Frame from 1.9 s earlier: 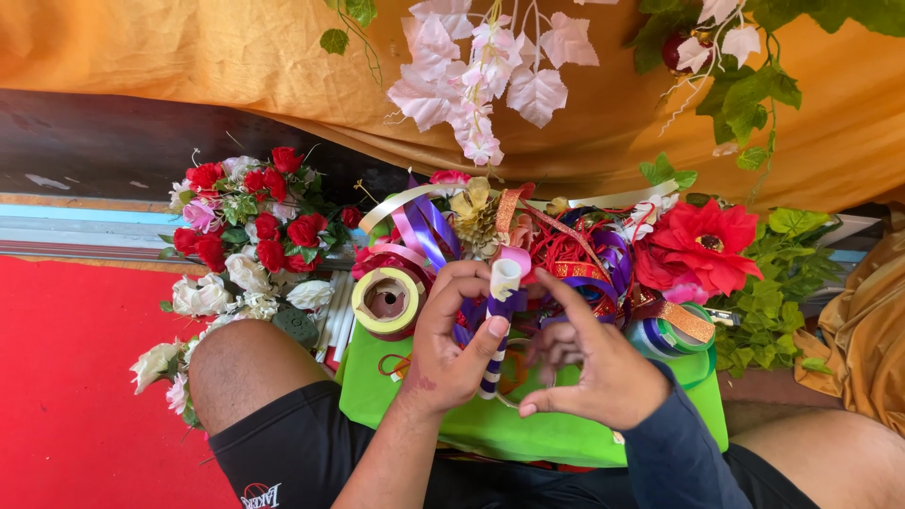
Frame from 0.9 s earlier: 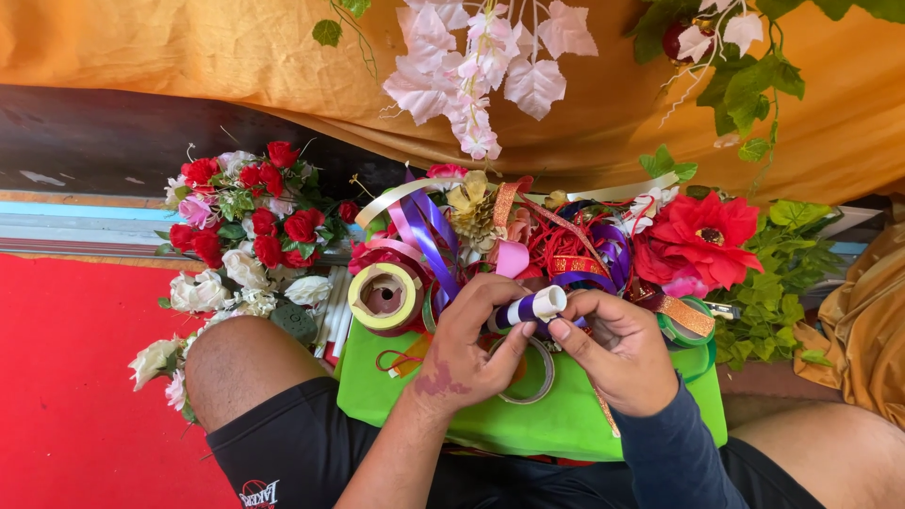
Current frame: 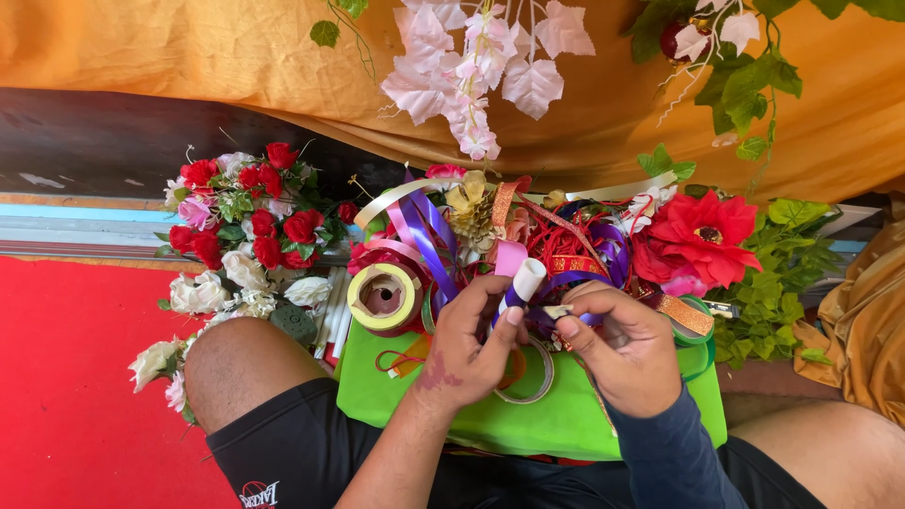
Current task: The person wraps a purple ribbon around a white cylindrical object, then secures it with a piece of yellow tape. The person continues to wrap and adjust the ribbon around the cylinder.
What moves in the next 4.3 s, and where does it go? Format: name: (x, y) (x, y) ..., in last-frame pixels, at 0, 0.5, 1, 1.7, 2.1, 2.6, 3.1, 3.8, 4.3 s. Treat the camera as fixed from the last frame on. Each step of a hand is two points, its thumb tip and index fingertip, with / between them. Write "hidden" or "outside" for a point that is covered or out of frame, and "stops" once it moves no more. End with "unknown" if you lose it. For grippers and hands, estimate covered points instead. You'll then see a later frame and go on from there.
white cylindrical tube: (512, 303) (522, 335) (533, 312) (533, 308) (533, 308) (511, 336) (518, 326) (524, 312) (523, 311)
purple satin ribbon: (520, 307) (534, 315) (539, 314) (536, 315) (534, 314) (525, 319) (526, 320) stops
small piece of yellow tape: (556, 311) (546, 305) (546, 303) (544, 304) (543, 302) (522, 298) stops
left hand: (518, 311)/(521, 295) (527, 320)/(541, 309) (533, 320)/(555, 315) (530, 319)/(554, 295) (537, 323)/(550, 299) (516, 309)/(538, 309) (519, 311)/(539, 308) (517, 306)/(541, 319) (516, 305)/(542, 318)
right hand: (562, 322)/(568, 317) (556, 320)/(562, 312) (551, 315)/(556, 316) (547, 316)/(554, 317) (547, 317)/(552, 319) (535, 323)/(540, 325) (535, 320)/(540, 325) (540, 317)/(547, 322) (539, 318)/(547, 322)

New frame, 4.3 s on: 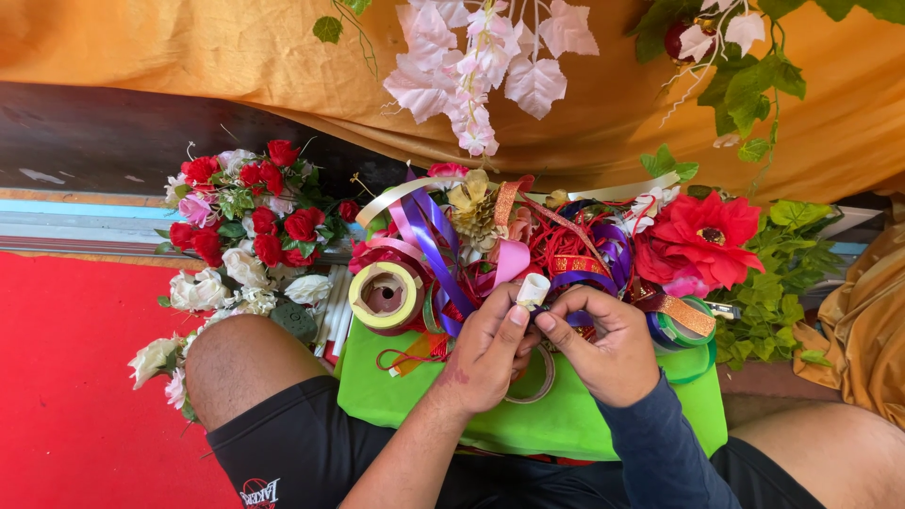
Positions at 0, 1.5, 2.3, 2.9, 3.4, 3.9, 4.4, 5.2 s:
white cylindrical tube: (525, 311) (547, 316) (545, 316) (526, 313) (517, 333) (511, 342) (514, 342) (524, 338)
purple satin ribbon: (534, 318) (549, 332) (548, 332) (535, 320) (525, 321) (517, 335) (520, 331) (527, 329)
small piece of yellow tape: (530, 300) (550, 311) (548, 312) (530, 299) (528, 295) (529, 312) (531, 306) (535, 307)
left hand: (518, 305)/(544, 318) (544, 317)/(546, 337) (539, 320)/(547, 336) (529, 310)/(530, 312) (511, 303)/(536, 305) (514, 312)/(520, 314) (510, 303)/(527, 309) (505, 288)/(553, 289)
right hand: (540, 318)/(549, 322) (556, 323)/(556, 311) (560, 318)/(556, 307) (554, 324)/(560, 293) (538, 316)/(540, 321) (538, 325)/(544, 333) (542, 321)/(545, 327) (536, 329)/(532, 335)

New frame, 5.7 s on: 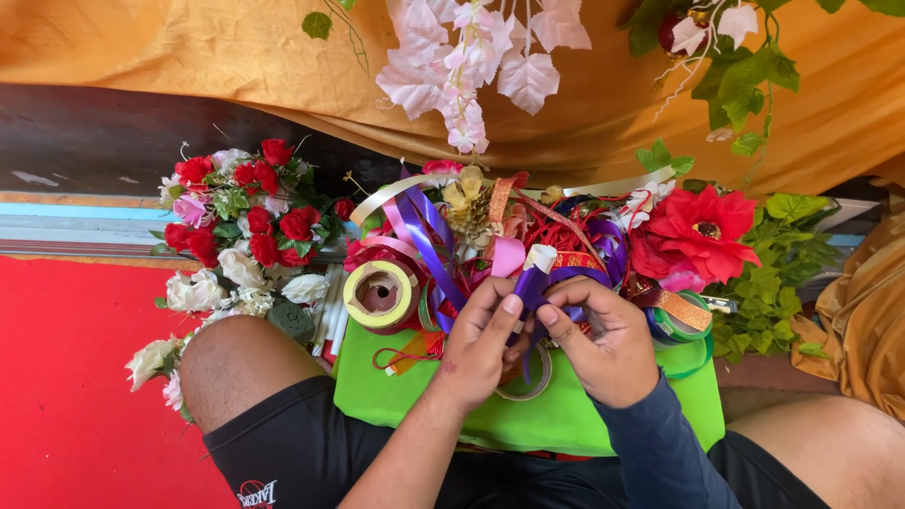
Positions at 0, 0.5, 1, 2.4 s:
white cylindrical tube: (523, 303) (523, 322) (527, 334) (523, 299)
purple satin ribbon: (530, 293) (533, 300) (538, 312) (528, 297)
small piece of yellow tape: (539, 262) (545, 266) (554, 283) (539, 262)
left hand: (511, 297)/(528, 303) (516, 300)/(527, 323) (524, 305)/(536, 339) (509, 298)/(537, 307)
right hand: (543, 312)/(547, 307) (545, 312)/(548, 309) (531, 332)/(527, 313) (543, 313)/(546, 317)

